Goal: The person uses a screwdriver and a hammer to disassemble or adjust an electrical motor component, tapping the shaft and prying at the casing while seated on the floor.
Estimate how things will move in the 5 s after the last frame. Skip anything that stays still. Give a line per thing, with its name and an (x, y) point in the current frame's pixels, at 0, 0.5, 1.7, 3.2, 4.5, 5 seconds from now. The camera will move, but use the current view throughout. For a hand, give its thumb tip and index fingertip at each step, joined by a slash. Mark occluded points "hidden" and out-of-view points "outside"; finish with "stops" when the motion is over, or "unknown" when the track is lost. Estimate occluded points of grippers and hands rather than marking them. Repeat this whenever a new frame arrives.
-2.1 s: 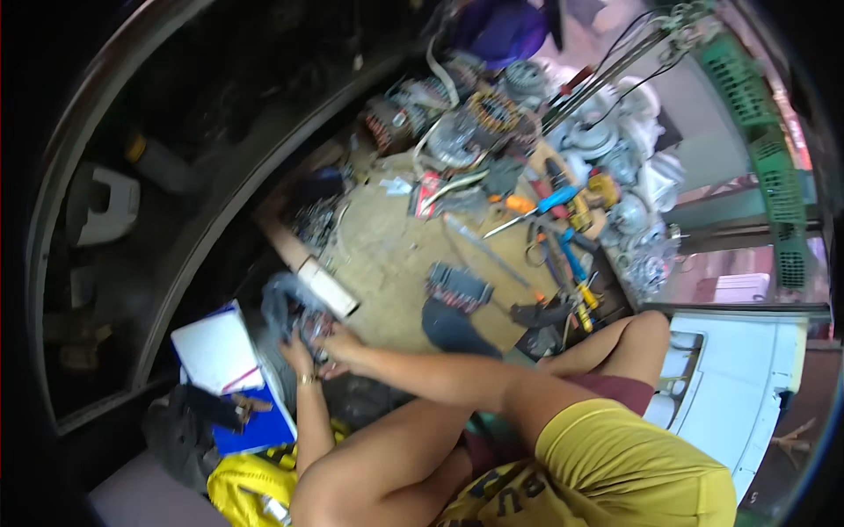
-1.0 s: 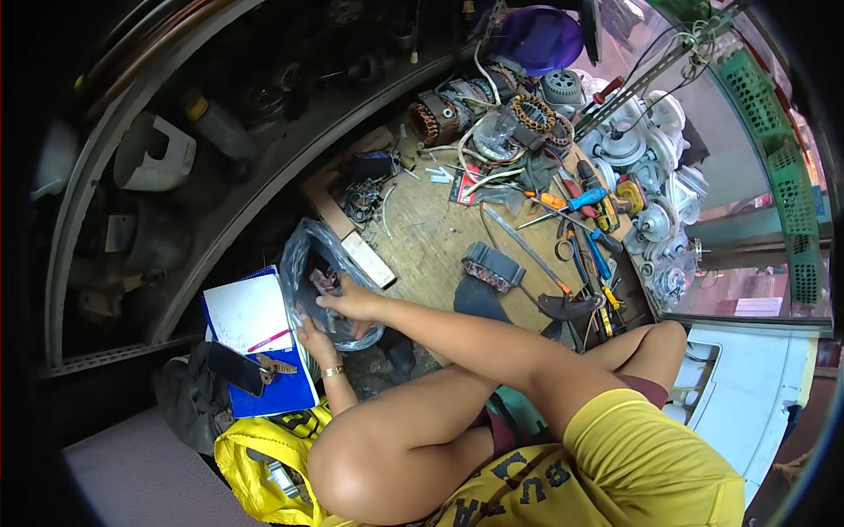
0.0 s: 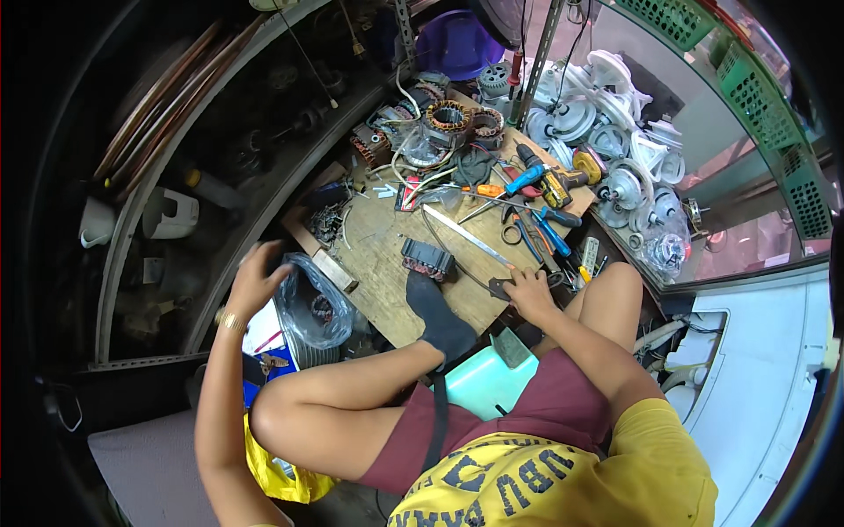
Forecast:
gray motor stator with copper windings: (427, 258) (435, 260) (408, 270) (409, 268) (407, 274) (414, 271)
long screwdriver with black and blue handle: (538, 211) (537, 212) (490, 243) (432, 203) (429, 220) (397, 216)
left hand: (295, 269)/(286, 246) (438, 281)/(441, 245) (397, 256)/(391, 256) (406, 261)/(397, 270) stops
right hand: (517, 301)/(510, 287) (552, 236)/(555, 210) (532, 259)/(514, 233) (459, 200)/(438, 197) (446, 216)/(427, 206) (393, 208)/(398, 204)

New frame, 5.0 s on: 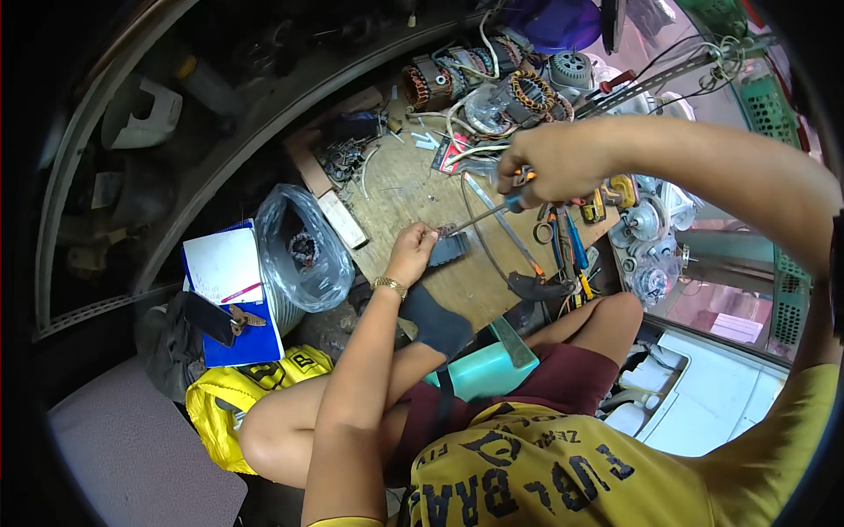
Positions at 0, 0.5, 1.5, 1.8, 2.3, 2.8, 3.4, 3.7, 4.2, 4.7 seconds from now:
long screwdriver with black and blue handle: (498, 209) (479, 210) (539, 258) (524, 255) (492, 228) (530, 297) (526, 299) (550, 279) (573, 292) (581, 252)
left hand: (433, 234)/(430, 239) (433, 237)/(429, 241) (418, 225)/(419, 233) (420, 229)/(420, 237) (428, 231)/(420, 241) (427, 233)/(425, 244) (423, 229)/(423, 238) (447, 218)/(437, 227) (459, 220)/(447, 219) (447, 227)/(445, 238)
right hand: (520, 213)/(509, 199) (501, 211)/(500, 197) (576, 276)/(556, 254) (557, 269)/(537, 245) (518, 240)/(506, 217) (549, 325)/(541, 299) (545, 337)/(531, 311) (577, 308)/(568, 278) (591, 329)/(589, 302) (615, 277)/(604, 247)

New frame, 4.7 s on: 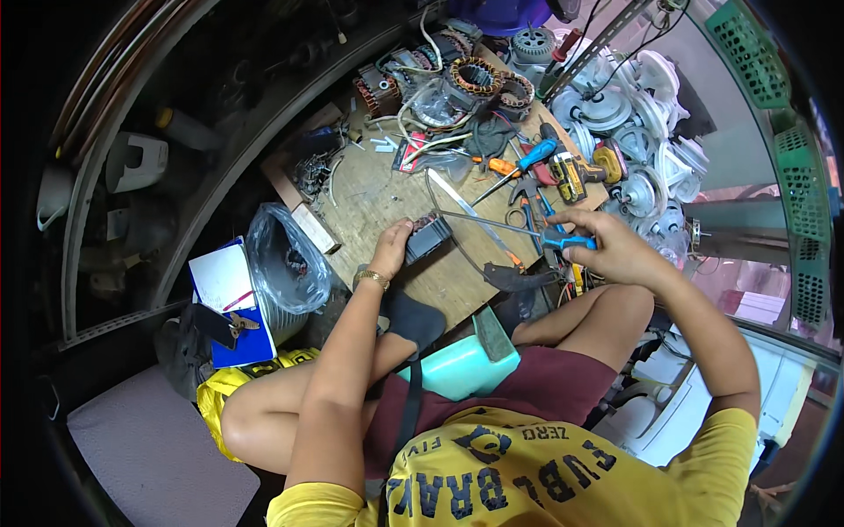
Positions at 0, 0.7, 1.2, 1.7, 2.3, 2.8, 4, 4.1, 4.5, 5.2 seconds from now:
gray motor stator with copper windings: (427, 237) (421, 239) (415, 255) (439, 241) (388, 236) (416, 256) (424, 260) (423, 260) (420, 244) (421, 249)
long screwdriver with black and blue handle: (526, 232) (474, 264) (478, 250) (508, 250) (497, 275) (474, 255) (411, 238) (419, 242) (434, 252) (519, 283)
left hand: (409, 224)/(412, 234) (399, 226)/(404, 239) (389, 233)/(408, 238) (412, 235)/(410, 234) (369, 234)/(374, 232) (398, 243)/(401, 245) (415, 256)/(411, 260) (414, 257)/(411, 260) (402, 244)/(405, 246) (405, 260)/(410, 254)
right hand: (570, 255)/(555, 223) (494, 296)/(506, 279) (490, 280)/(502, 265) (506, 282)/(519, 266) (537, 309)/(534, 280) (524, 268)/(519, 243) (439, 238)/(427, 229) (457, 251)/(441, 241) (475, 281)/(455, 245) (569, 324)/(565, 299)

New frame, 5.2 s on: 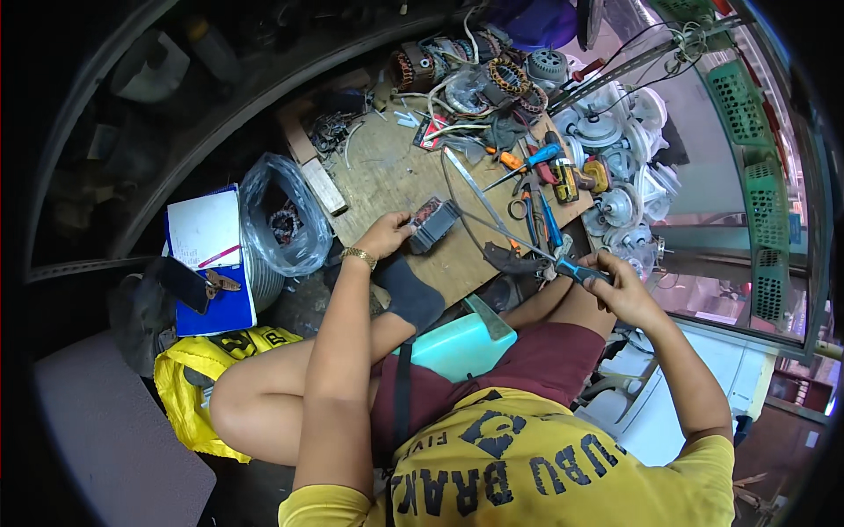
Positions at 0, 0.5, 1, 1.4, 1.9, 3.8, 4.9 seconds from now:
long screwdriver with black and blue handle: (542, 254) (544, 225) (507, 202) (484, 207) (478, 255) (478, 217) (505, 211)
left hand: (414, 233)/(418, 228) (413, 205)/(412, 218) (414, 211)/(415, 222) (415, 212)/(414, 222) (412, 212)/(409, 221) (431, 202)/(428, 210) (421, 209)/(417, 217)
right hand: (588, 291)/(582, 271) (593, 248)/(581, 222) (560, 207)/(539, 187) (536, 220)/(512, 202) (542, 292)/(538, 270) (512, 221)/(497, 205) (541, 217)/(516, 200)

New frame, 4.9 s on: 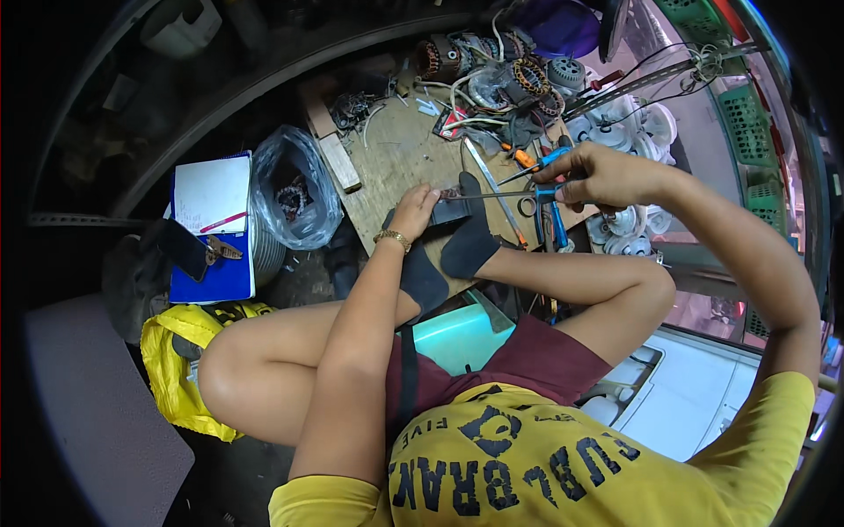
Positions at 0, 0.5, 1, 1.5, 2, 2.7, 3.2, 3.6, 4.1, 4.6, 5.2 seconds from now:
gray motor stator with copper windings: (450, 208) (450, 203) (452, 205) (451, 201) (449, 199) (450, 201) (448, 198) (444, 193) (452, 198) (454, 200) (466, 194)
long screwdriver with black and blue handle: (527, 194) (513, 197) (525, 244) (507, 215) (512, 219) (531, 153) (507, 131) (517, 197) (511, 135) (502, 157) (514, 137)
left hand: (436, 193)/(430, 200) (440, 192)/(433, 200) (437, 192)/(429, 197) (436, 191)/(426, 200) (435, 186)/(423, 195) (438, 187)/(428, 198) (440, 188)/(431, 199) (434, 183)/(428, 196) (446, 190)/(438, 197) (447, 197)/(440, 203) (466, 174)/(449, 132)
right hand: (562, 201)/(537, 185) (547, 221)/(532, 199) (550, 277)/(541, 246) (535, 244)/(522, 217) (538, 248)/(532, 215) (566, 157)/(549, 154) (541, 132)/(531, 137) (561, 226)/(545, 201) (549, 127)/(537, 133) (553, 173)/(533, 163) (489, 60)/(489, 47)

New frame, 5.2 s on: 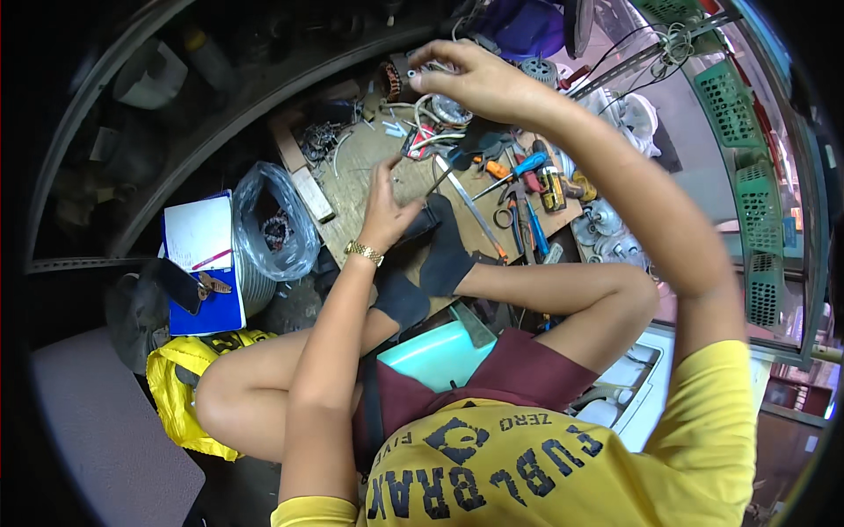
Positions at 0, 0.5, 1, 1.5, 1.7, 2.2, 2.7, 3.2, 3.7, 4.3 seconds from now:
gray motor stator with copper windings: (419, 223) (419, 223) (411, 224) (420, 216) (409, 221) (399, 221) (411, 232) stops
long screwdriver with black and blue handle: (454, 163) (473, 140) (490, 135) (466, 169) stops
screwdriver with bright blue handle: (514, 173) (514, 173) (514, 173) (514, 173) (513, 175) (544, 180) (476, 212) (460, 207) (430, 188) (421, 187)
left hand: (425, 200)/(403, 160) (472, 158)/(466, 117) (399, 254)/(395, 215) (422, 245)/(403, 219) (428, 230)/(401, 218) (390, 208)/(395, 213) (405, 220)/(403, 227) (411, 220)/(408, 223) stops
right hand: (417, 89)/(423, 71) (486, 115)/(488, 98) (544, 146)/(532, 150) (525, 171)/(521, 152) (525, 164)/(520, 155) (567, 194)/(564, 175) (510, 223)/(499, 208) (488, 198)/(482, 202) (452, 179)/(457, 178) (440, 176)/(447, 180)

